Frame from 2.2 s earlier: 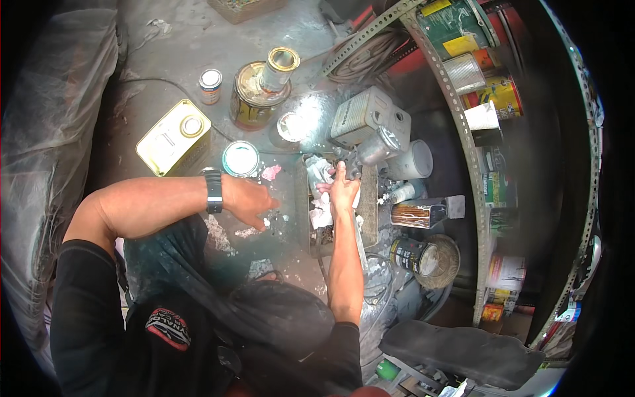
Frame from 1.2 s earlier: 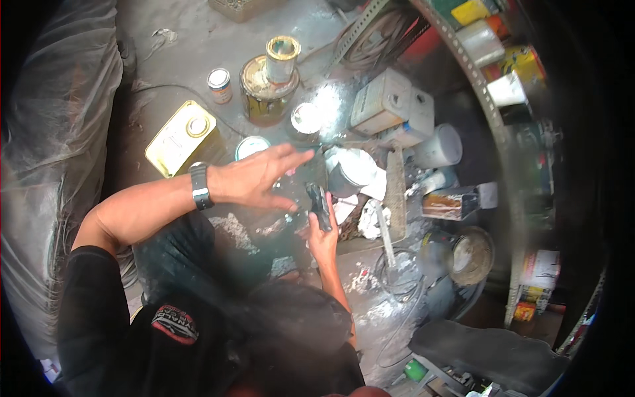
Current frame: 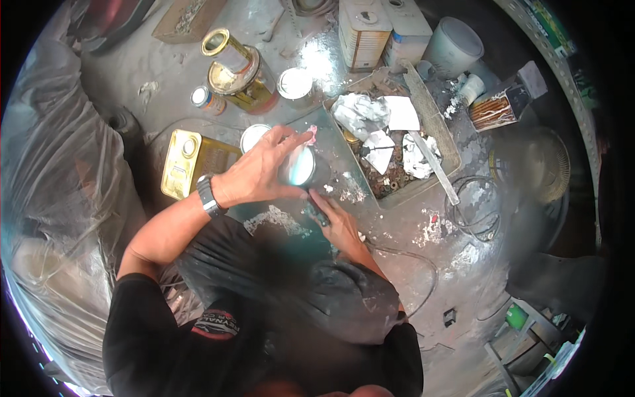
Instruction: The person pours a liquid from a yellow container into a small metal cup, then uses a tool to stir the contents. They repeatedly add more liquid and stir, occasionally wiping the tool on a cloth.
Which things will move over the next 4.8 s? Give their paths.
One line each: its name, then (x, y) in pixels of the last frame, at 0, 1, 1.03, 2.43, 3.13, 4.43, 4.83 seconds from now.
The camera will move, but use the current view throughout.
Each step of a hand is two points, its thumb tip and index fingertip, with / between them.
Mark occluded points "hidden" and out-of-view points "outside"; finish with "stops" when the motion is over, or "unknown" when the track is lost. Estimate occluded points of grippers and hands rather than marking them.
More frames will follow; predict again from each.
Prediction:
metal spray gun with cup: (312, 185) (321, 190) (325, 190) (433, 111) (407, 70) (354, 118) (353, 149)
round spray gun cup lid: (299, 166) (289, 144) (285, 138) (286, 176) (291, 167) (223, 79) (224, 79)
left hand: (298, 196)/(311, 131) (287, 168)/(290, 125) (284, 164)/(288, 123) (283, 198)/(292, 162) (292, 190)/(302, 141) (235, 88)/(212, 74) (238, 86)/(216, 69)
right hand: (316, 218)/(314, 191) (323, 219)/(326, 195) (322, 219)/(328, 195) (419, 132)/(410, 138) (380, 109)/(379, 134) (332, 160)/(350, 141) (331, 187)/(346, 167)

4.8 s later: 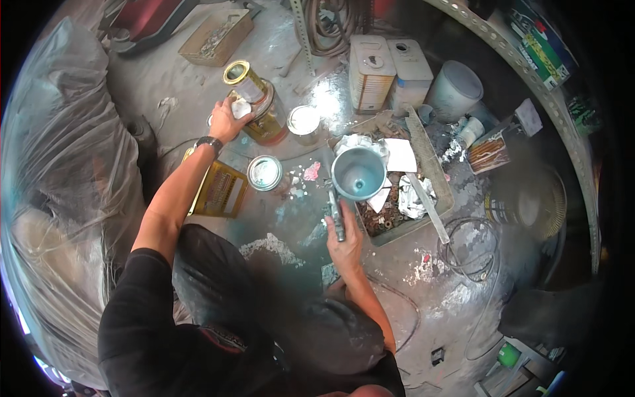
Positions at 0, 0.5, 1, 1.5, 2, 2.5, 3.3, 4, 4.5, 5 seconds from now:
metal spray gun with cup: (350, 187) (357, 190) (321, 236) (327, 233) (332, 222) (332, 217) (330, 214) (335, 224) (410, 161) (373, 190)
medium round metal can lid: (264, 172) (264, 172) (264, 172) (264, 172) (272, 173) (272, 173) (267, 154) (301, 119) stops
left hand: (253, 116)/(234, 97) (248, 128)/(231, 103) (294, 246)/(308, 188) (298, 246)/(315, 188) (266, 192)/(273, 153) (265, 189)/(271, 154) (274, 170)/(264, 136) (284, 186)/(284, 140) (268, 192)/(272, 145) (269, 199)/(249, 122)
right hand: (327, 220)/(343, 202) (332, 222)/(346, 201) (313, 264)/(319, 245) (309, 266)/(315, 253) (323, 260)/(326, 253) (318, 257)/(325, 245) (318, 252)/(323, 244) (323, 256)/(329, 243) (379, 185)/(373, 190) (342, 224)/(353, 205)

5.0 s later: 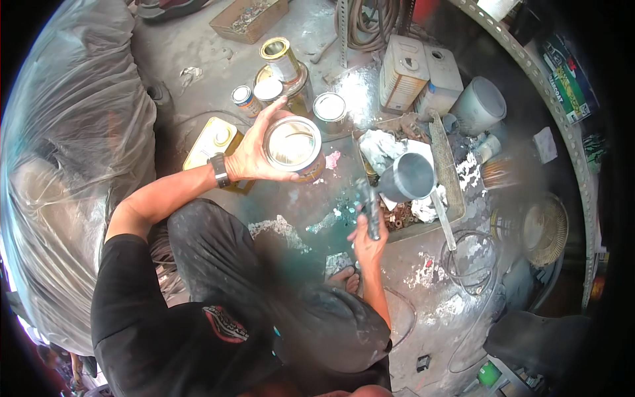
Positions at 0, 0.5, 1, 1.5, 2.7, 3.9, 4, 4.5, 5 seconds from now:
metal spray gun with cup: (393, 188) (346, 220) (335, 216) (331, 214) (345, 226) (329, 215) (328, 214) (325, 213) (346, 224)
medium round can with blue and yellow label: (296, 149) (317, 180) (318, 184) (314, 176) (315, 169) (307, 174) (306, 173) (293, 169) (323, 167)
left hand: (293, 179)/(285, 99) (301, 210)/(337, 125) (296, 211)/(361, 146) (295, 212)/(371, 158) (308, 193)/(321, 136) (293, 212)/(359, 159) (291, 211)/(358, 159) (289, 207)/(351, 159) (316, 186)/(328, 142)
right hand: (358, 216)/(371, 199) (325, 244)/(339, 230) (320, 242)/(334, 226) (318, 241)/(333, 224) (325, 247)/(337, 234) (321, 242)/(335, 228) (321, 242)/(334, 227) (319, 242)/(333, 226) (327, 247)/(340, 234)

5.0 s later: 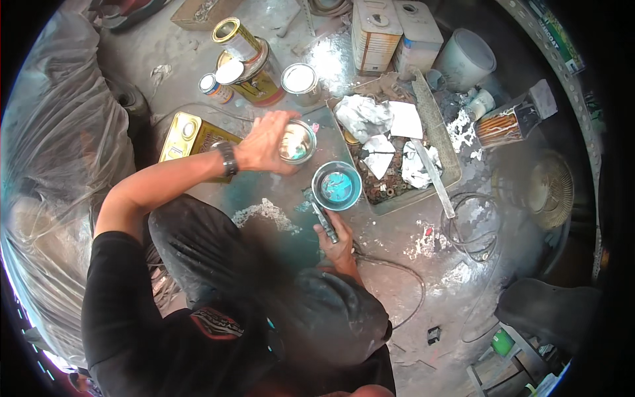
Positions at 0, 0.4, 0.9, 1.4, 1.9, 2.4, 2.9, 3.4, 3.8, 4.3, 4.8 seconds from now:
metal spray gun with cup: (331, 198) (343, 207) (352, 205) (356, 208) (356, 206) (352, 192) (338, 196) (336, 190) (341, 193) (346, 197) (333, 201)
medium round can with blue and yellow label: (295, 143) (310, 142) (303, 141) stops
small blue and orange can: (215, 88) (215, 88) (213, 85) (218, 87) (181, 77) (253, 171) (273, 176) (270, 174) (268, 173) (268, 173) (267, 167)
small round metal can lid: (207, 82) (207, 82) (207, 80) (212, 81) (171, 69) (247, 166) (271, 174) (269, 172) (202, 135) (175, 145) (175, 145)
left hand: (291, 164)/(296, 115) (297, 164)/(301, 124) (218, 94)/(207, 72) (218, 94)/(208, 73) (180, 81)/(169, 65) (241, 178)/(250, 150) (261, 180)/(282, 165) (262, 185)/(274, 166) (210, 150)/(203, 121) (230, 181)/(225, 140) (272, 189)/(273, 154)
right hand: (314, 225)/(326, 210) (320, 232)/(331, 219) (327, 229)/(341, 213) (334, 235)/(347, 220) (332, 234)/(344, 221) (330, 222)/(341, 208) (320, 228)/(331, 211) (319, 225)/(329, 208) (321, 225)/(332, 209) (325, 228)/(335, 212) (320, 232)/(330, 214)

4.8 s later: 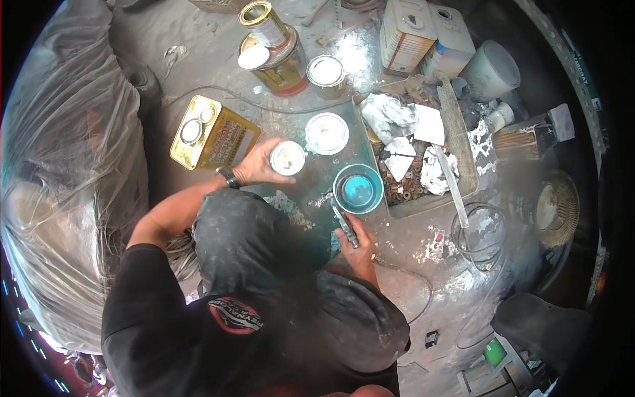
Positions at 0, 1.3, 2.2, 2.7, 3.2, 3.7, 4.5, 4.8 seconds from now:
metal spray gun with cup: (351, 200) (334, 198) (331, 199) (340, 199) (349, 200) (349, 197) (354, 194) (357, 193)
medium round metal can lid: (324, 70) (324, 70) (324, 70) (324, 70) (324, 70) (331, 71) (328, 68) (329, 125)
small blue and orange can: (288, 160) (310, 181) (307, 185) (276, 130) (283, 124) (280, 129) stops
left hand: (291, 182)/(294, 146) (285, 199)/(323, 152) (282, 200)/(318, 157) (280, 153)/(276, 113) (289, 139)/(277, 107) (327, 96)/(322, 74) (332, 80)/(320, 61) (319, 139)/(331, 114)
right hand: (335, 231)/(348, 213) (320, 224)/(332, 207) (318, 225)/(333, 208) (325, 226)/(338, 209) (331, 226)/(344, 214) (330, 224)/(344, 209) (335, 223)/(348, 208) (336, 222)/(349, 208)

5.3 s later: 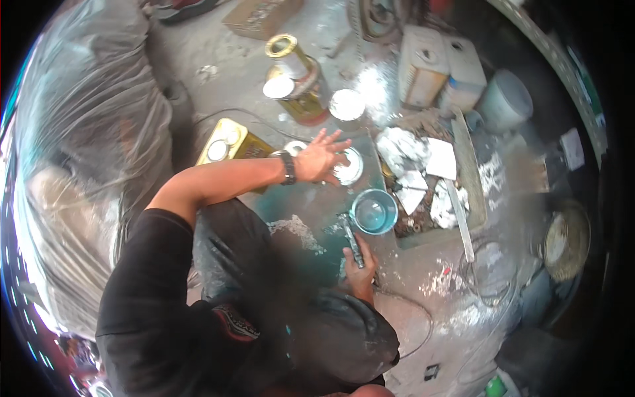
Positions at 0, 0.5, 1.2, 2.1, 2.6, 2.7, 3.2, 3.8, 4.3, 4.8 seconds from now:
small round metal can lid: (217, 150) (219, 147) (300, 155) stops
left hand: (333, 184)/(346, 163) (230, 157)/(225, 138) (298, 165)/(302, 150) (346, 210)/(336, 210) (344, 211)/(337, 210) (344, 211)/(338, 210) (344, 212)/(338, 211) (343, 211)/(336, 210) (343, 213)/(331, 212) (343, 213)/(338, 211)

